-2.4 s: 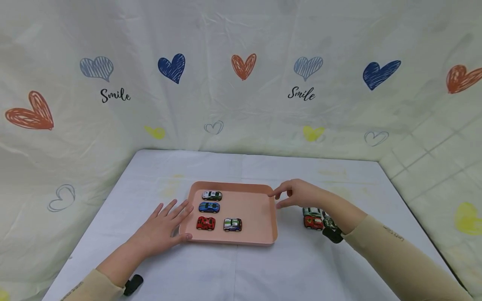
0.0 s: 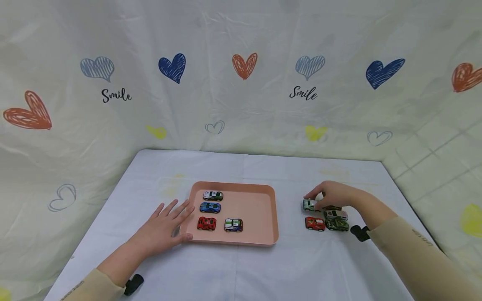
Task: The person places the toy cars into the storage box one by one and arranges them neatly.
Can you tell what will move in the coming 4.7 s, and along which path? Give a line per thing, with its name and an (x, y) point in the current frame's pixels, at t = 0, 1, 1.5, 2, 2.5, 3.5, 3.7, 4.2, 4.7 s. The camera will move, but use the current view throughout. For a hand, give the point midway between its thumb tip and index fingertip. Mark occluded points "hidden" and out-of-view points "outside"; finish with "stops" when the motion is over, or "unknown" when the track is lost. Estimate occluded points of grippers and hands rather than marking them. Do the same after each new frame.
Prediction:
mint green toy car: (311, 205) (278, 194) (246, 198) (235, 207) stops
right hand: (315, 204) (283, 193) (251, 198) (237, 207) (237, 208) (246, 199) (253, 197) (281, 201) (307, 208)

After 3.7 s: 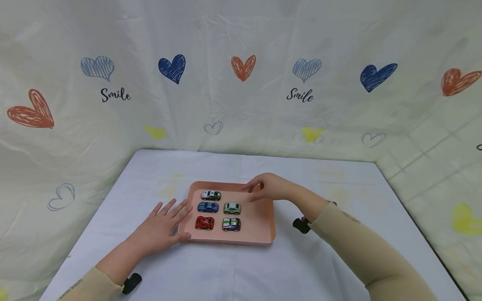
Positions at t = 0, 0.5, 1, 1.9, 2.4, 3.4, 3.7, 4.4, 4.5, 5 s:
orange-red toy car: (310, 223) (310, 223) (310, 223) (311, 222) (310, 222) (288, 203) (275, 199) (239, 193) (237, 193) (234, 195)
right hand: (251, 196) (278, 201) (303, 207) (316, 223) (315, 223) (291, 203) (279, 200) (242, 194) (239, 194) (235, 195)

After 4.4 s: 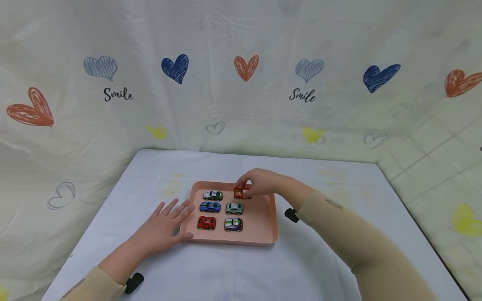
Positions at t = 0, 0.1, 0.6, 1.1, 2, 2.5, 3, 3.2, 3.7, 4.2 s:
right hand: (245, 194) (241, 194) (237, 195) (239, 197) (239, 191) (245, 189) (257, 187) (266, 188) (294, 192) (318, 194)

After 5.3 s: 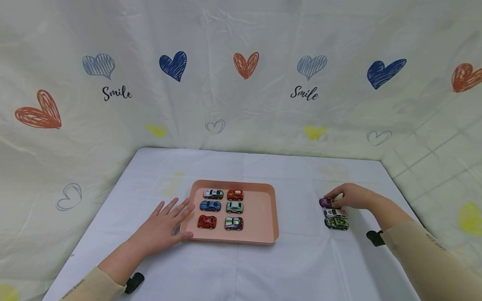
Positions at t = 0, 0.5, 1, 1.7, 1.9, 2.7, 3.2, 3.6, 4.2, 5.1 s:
purple toy car: (330, 202) (327, 200) (321, 195) (299, 190) (293, 189) (265, 190) (260, 198) stops
right hand: (335, 204) (333, 201) (326, 196) (305, 190) (298, 189) (270, 191) (265, 200) (263, 200) (263, 198) (270, 191)

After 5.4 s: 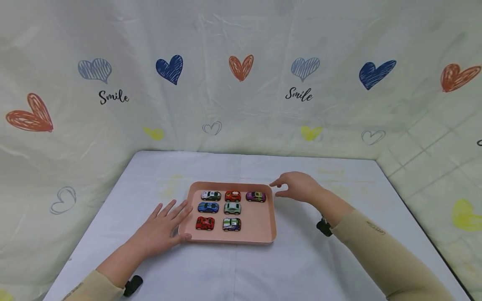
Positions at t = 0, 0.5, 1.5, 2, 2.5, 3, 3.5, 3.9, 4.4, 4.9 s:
white toy car: (330, 212) (330, 212) (331, 211) (331, 210) (325, 205) (304, 198) (275, 195) (261, 200) (256, 211) (255, 209)
right hand: (281, 193) (314, 201) (338, 212) (335, 211) (330, 205) (309, 198) (280, 195) (264, 202) (259, 212) (259, 210)

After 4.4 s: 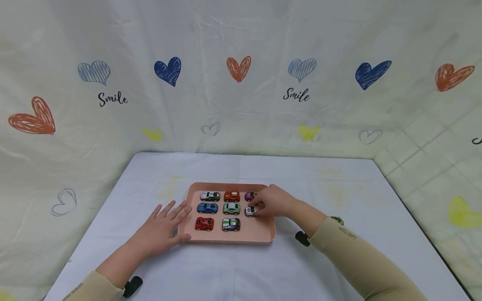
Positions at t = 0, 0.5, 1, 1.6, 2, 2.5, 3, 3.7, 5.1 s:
green camouflage toy car: (336, 221) (336, 221) (336, 221) (336, 221) (336, 221) (336, 221) (331, 220) (329, 219) (268, 204)
right hand: (258, 212) (258, 210) (260, 208) (268, 204) (283, 204) (312, 211) (333, 222) (335, 222) (274, 208)

